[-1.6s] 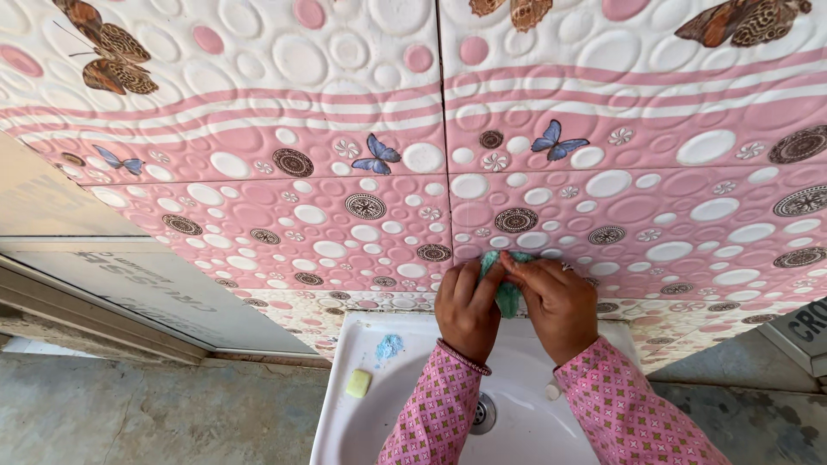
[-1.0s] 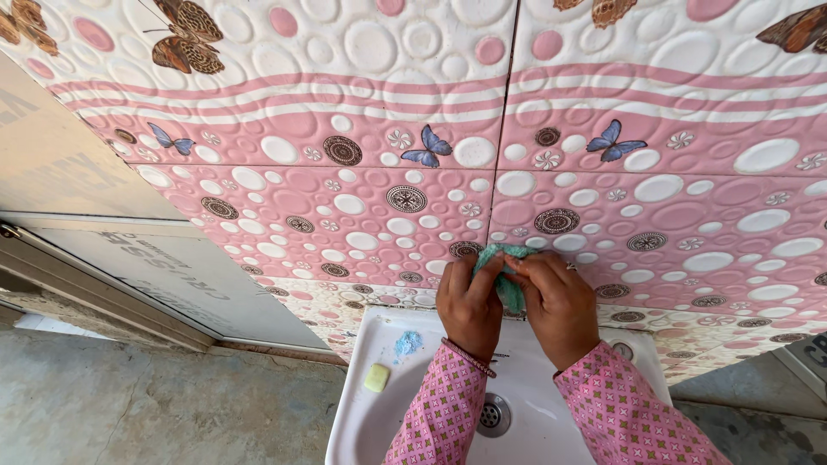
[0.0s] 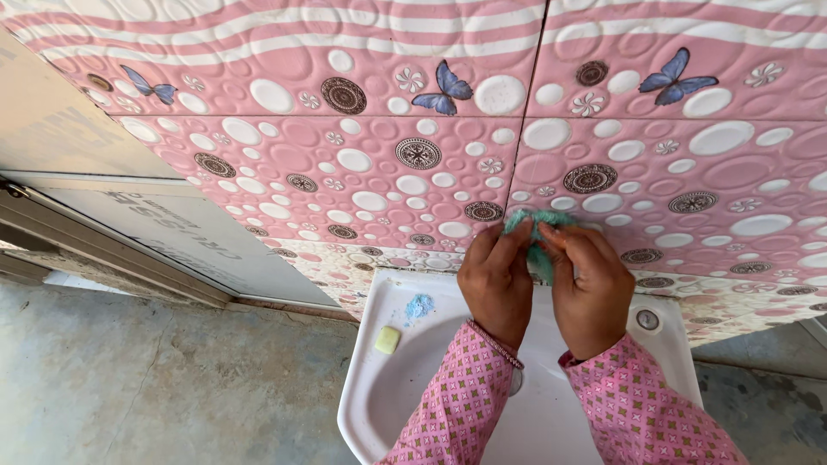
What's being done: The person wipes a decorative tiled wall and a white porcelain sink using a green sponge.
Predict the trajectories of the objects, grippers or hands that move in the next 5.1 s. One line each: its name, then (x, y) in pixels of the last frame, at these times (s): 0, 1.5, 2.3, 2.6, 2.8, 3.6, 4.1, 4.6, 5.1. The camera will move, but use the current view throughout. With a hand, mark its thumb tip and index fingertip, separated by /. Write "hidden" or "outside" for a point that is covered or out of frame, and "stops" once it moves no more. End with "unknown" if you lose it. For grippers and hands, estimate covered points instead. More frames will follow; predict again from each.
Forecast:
green sponge: (538, 238) (498, 254) (494, 272) (469, 215) (455, 261) (437, 239) (483, 268) (527, 263) (589, 258)
left hand: (516, 246)/(525, 230) (481, 260)/(482, 255) (478, 275)/(475, 276) (453, 226)/(451, 217) (439, 266)/(437, 269) (425, 250)/(420, 244) (465, 271)/(464, 270) (518, 273)/(516, 274) (580, 281)/(577, 273)
right hand: (561, 251)/(553, 234) (511, 295)/(491, 262) (497, 310)/(483, 275) (486, 264)/(465, 215) (472, 302)/(446, 268) (453, 278)/(426, 239) (492, 311)/(476, 271) (529, 311)/(525, 283) (573, 315)/(575, 298)

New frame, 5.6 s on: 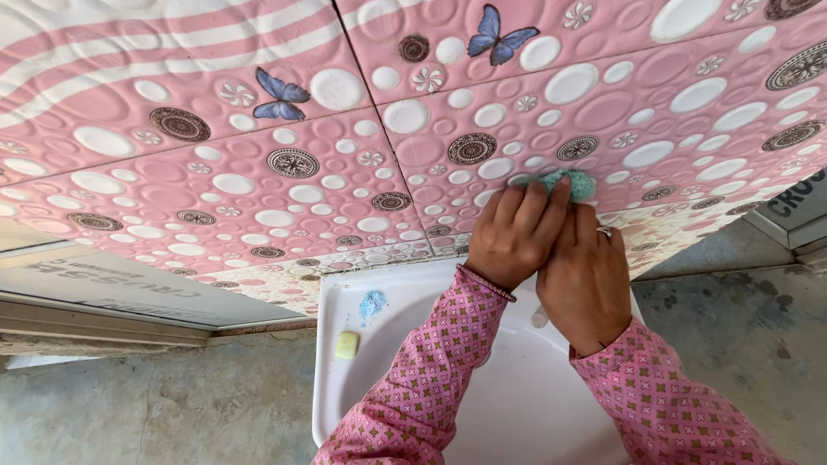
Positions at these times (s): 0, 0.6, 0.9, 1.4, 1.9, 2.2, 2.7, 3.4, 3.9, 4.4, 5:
green sponge: (563, 185) (588, 197) (543, 239) (569, 229) (569, 228) (522, 248) (534, 264) (494, 320) (475, 325) (538, 306) (494, 332)
white tap knob: (586, 261) (586, 261) (586, 261) (586, 261) (586, 261) (586, 261) (586, 261) (586, 261) (571, 260) (572, 244) (578, 251)
left hand: (550, 211)/(559, 177) (587, 229)/(593, 212) (523, 253)/(525, 241) (544, 240)/(547, 226) (554, 246)/(557, 234) (508, 253)/(510, 241) (517, 271)/(530, 254) (488, 341)/(498, 297) (476, 330)/(481, 306) (529, 308)/(534, 283) (486, 331)/(505, 318)
right hand: (554, 244)/(562, 200) (600, 241)/(600, 238) (587, 247)/(581, 227) (592, 243)/(582, 233) (594, 250)/(583, 240) (602, 256)/(589, 240) (550, 284)/(551, 235) (498, 313)/(494, 313) (547, 272)/(552, 250) (577, 277)/(567, 260) (548, 290)/(572, 255)

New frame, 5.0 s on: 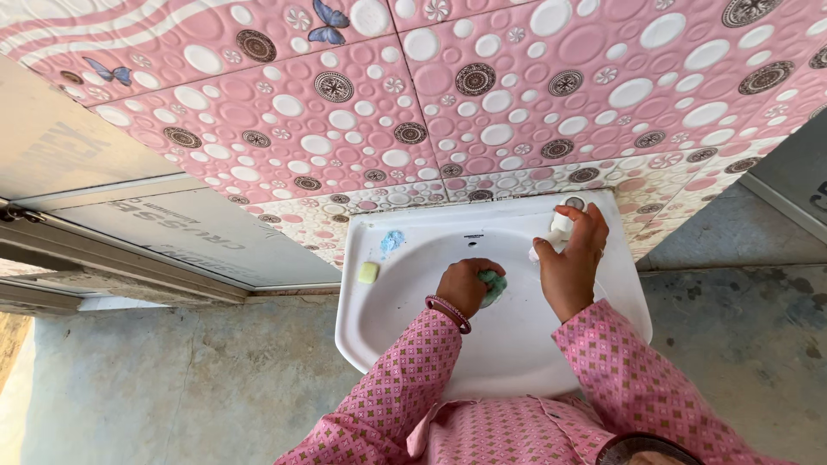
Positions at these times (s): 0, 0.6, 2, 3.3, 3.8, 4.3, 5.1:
green sponge: (490, 285) (424, 262) (354, 230) (501, 189) (418, 202) (486, 194) (464, 203)
left hand: (483, 284)/(501, 273) (428, 268)/(428, 247) (351, 238)/(358, 218) (477, 207)/(476, 183) (434, 204)/(423, 198) (475, 202)/(462, 199) (465, 204)/(452, 201)
right hand: (538, 240)/(560, 207) (469, 290)/(469, 274) (469, 293)/(463, 290) (535, 181)/(517, 191) (522, 179)/(499, 197) (525, 176)/(504, 191) (518, 180)/(501, 196)

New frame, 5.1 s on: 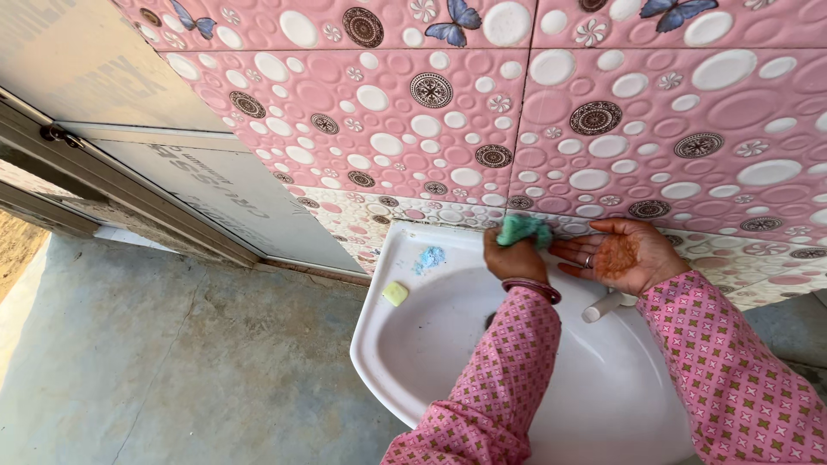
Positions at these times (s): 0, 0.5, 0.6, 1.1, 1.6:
green sponge: (523, 231) (472, 224) (481, 223) (525, 230) (465, 219)
left hand: (524, 232)/(511, 226) (483, 227)/(470, 221) (503, 232)/(476, 224) (512, 242)/(506, 225) (474, 231)/(464, 215)
right hand: (594, 223)/(567, 233) (570, 244)/(562, 232) (560, 260)/(550, 236) (563, 268)/(547, 247) (568, 259)/(536, 235)

